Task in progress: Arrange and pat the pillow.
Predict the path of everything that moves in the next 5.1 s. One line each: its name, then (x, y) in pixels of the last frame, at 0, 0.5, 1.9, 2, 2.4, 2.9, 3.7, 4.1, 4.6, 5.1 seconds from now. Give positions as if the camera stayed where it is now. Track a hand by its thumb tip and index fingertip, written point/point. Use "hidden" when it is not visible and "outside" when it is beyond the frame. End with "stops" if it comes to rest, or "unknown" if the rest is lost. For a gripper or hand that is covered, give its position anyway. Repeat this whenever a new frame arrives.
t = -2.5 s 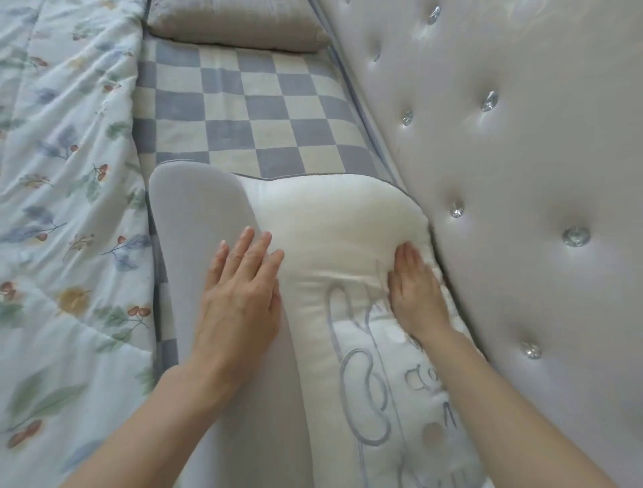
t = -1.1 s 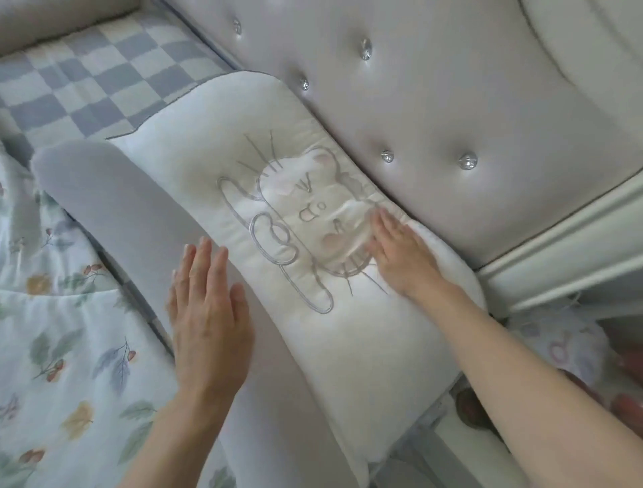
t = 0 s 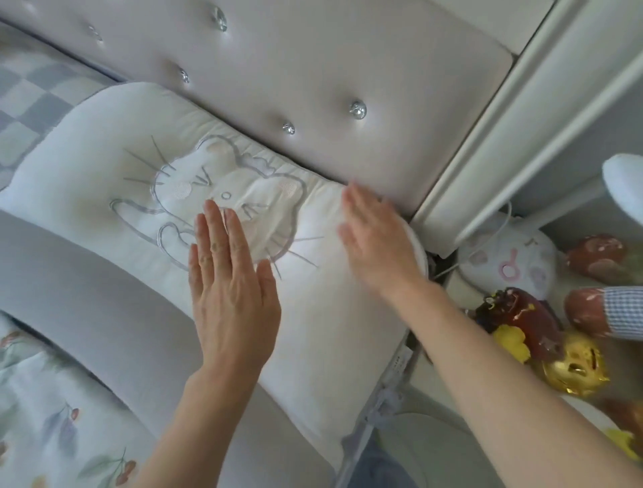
white and grey cat pillow: (181, 262) (181, 262) (181, 262) (181, 262) (234, 245) (248, 222) (237, 206) stops
leaf-print quilt: (60, 423) (60, 423) (60, 423) (60, 423) (60, 423) (60, 423) outside outside outside outside
left hand: (261, 255)/(222, 205) (199, 296)/(148, 248) (35, 465)/(27, 435) (54, 444)/(53, 424) (96, 318)/(37, 345) (68, 291)/(26, 305) (123, 412)/(110, 397) outside outside outside
right hand: (345, 213)/(354, 180) (300, 283)/(308, 237) outside outside (118, 175)/(121, 147) (215, 109)/(237, 109) (42, 338)/(24, 335) outside outside outside

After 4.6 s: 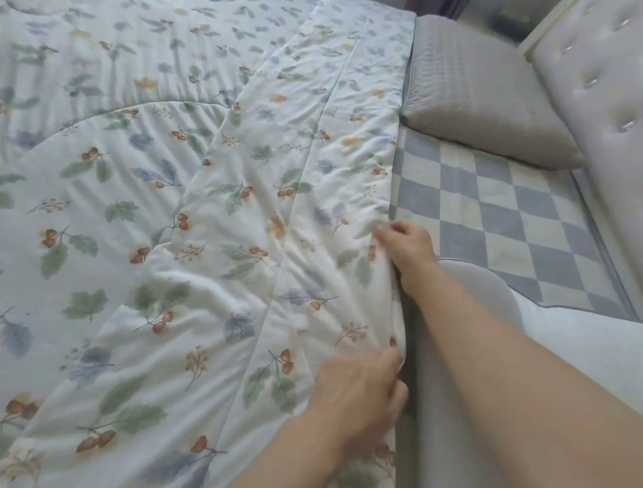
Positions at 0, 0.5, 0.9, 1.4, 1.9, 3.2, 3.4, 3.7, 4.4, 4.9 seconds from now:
leaf-print quilt: (201, 231) (216, 249) (200, 240) (212, 234) (266, 130) (202, 231) (166, 256) (168, 245) hidden hidden
left hand: (397, 376)/(393, 366) (398, 336)/(382, 346) (271, 240)/(274, 224) (184, 206)/(201, 179) (418, 144)/(399, 148) (354, 453)/(347, 440) (408, 485)/(362, 453) outside/(376, 483) unknown
right hand: (375, 227)/(373, 235) (389, 210)/(394, 219) (380, 215)/(387, 228) (379, 208)/(382, 222) (409, 227)/(404, 223) (410, 248)/(407, 240) (395, 267)/(407, 246) (401, 287)/(403, 257) outside unknown

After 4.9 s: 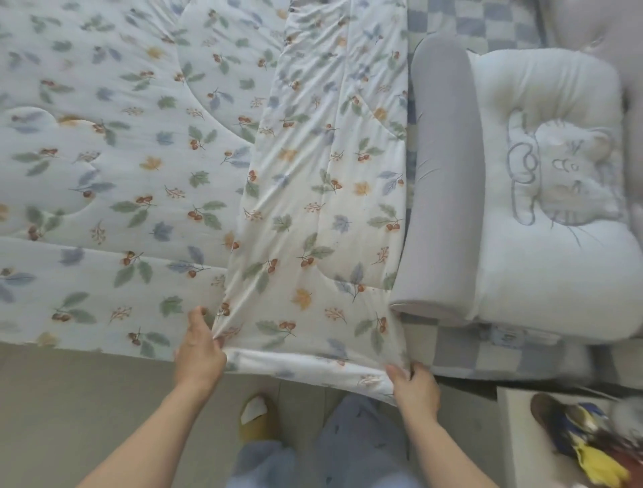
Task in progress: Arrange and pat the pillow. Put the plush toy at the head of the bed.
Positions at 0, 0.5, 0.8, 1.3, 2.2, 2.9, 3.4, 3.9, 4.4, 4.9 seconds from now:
leaf-print quilt: (206, 186) outside stops
left hand: (215, 338)/(204, 311) (295, 296)/(300, 254) outside unknown
right hand: (387, 364)/(393, 372) (477, 410)/(498, 391) outside unknown

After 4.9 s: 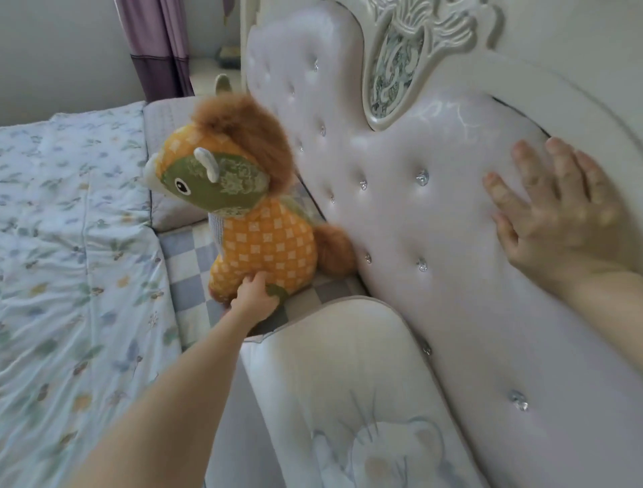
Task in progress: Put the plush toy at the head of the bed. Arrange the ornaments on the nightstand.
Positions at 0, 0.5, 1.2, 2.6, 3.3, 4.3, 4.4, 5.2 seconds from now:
orange patchwork plush horse: (246, 211) (244, 216) (234, 230) hidden hidden hidden hidden hidden
left hand: (274, 294)/(268, 280) (261, 306)/(265, 276) (284, 395)/(309, 346) outside outside outside outside outside

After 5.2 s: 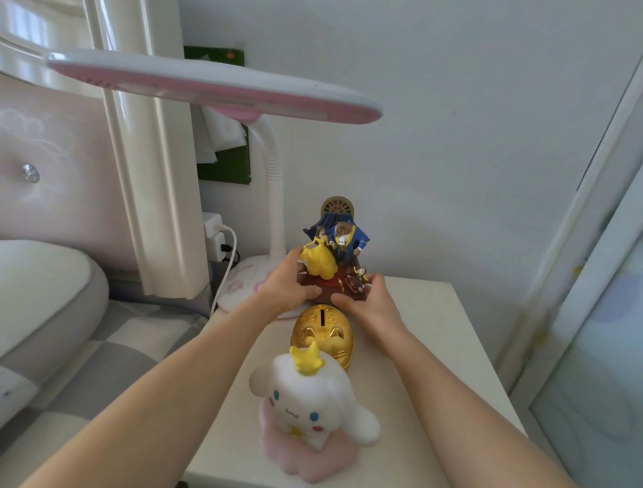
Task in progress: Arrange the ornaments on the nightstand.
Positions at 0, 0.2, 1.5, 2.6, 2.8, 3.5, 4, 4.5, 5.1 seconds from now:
gold piggy bank: (323, 334) (323, 334) (369, 335) (393, 295) (390, 291) (384, 283) stops
white crowned puppy figurine: (309, 411) (309, 411) (460, 333) (441, 282) stops
left hand: (321, 291)/(312, 253) (320, 288)/(300, 248) (379, 351)/(372, 297) (392, 293)/(405, 257) (391, 288)/(400, 252) (327, 297)/(310, 270) (312, 293)/(308, 269) (302, 304)/(275, 277) (245, 335)/(224, 324)
right hand: (329, 294)/(355, 277) (328, 295)/(356, 271) (501, 351)/(481, 300) (447, 285)/(460, 262) (443, 281)/(458, 259) (391, 305)/(405, 283) (390, 298)/(406, 289) (447, 321)/(442, 303) outside/(357, 392)

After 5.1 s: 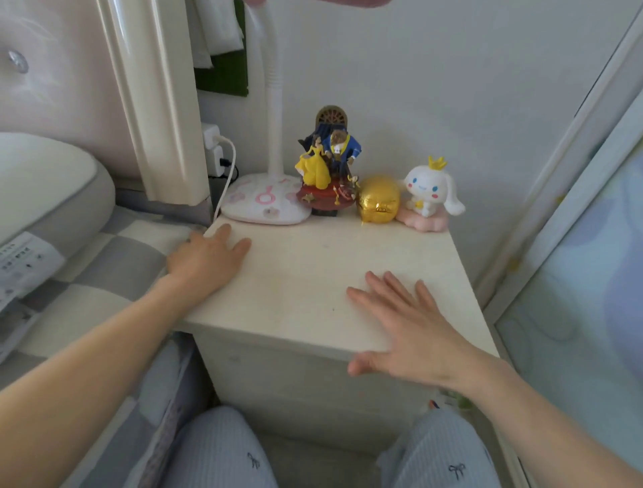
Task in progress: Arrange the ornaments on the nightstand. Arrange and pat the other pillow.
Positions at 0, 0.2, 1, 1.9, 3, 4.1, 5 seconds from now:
left hand: (246, 238)/(226, 230) (247, 239)/(225, 232) (265, 203)/(245, 182) unknown
right hand: (348, 367)/(347, 280) (353, 376)/(344, 280) (317, 246)/(299, 212) unknown

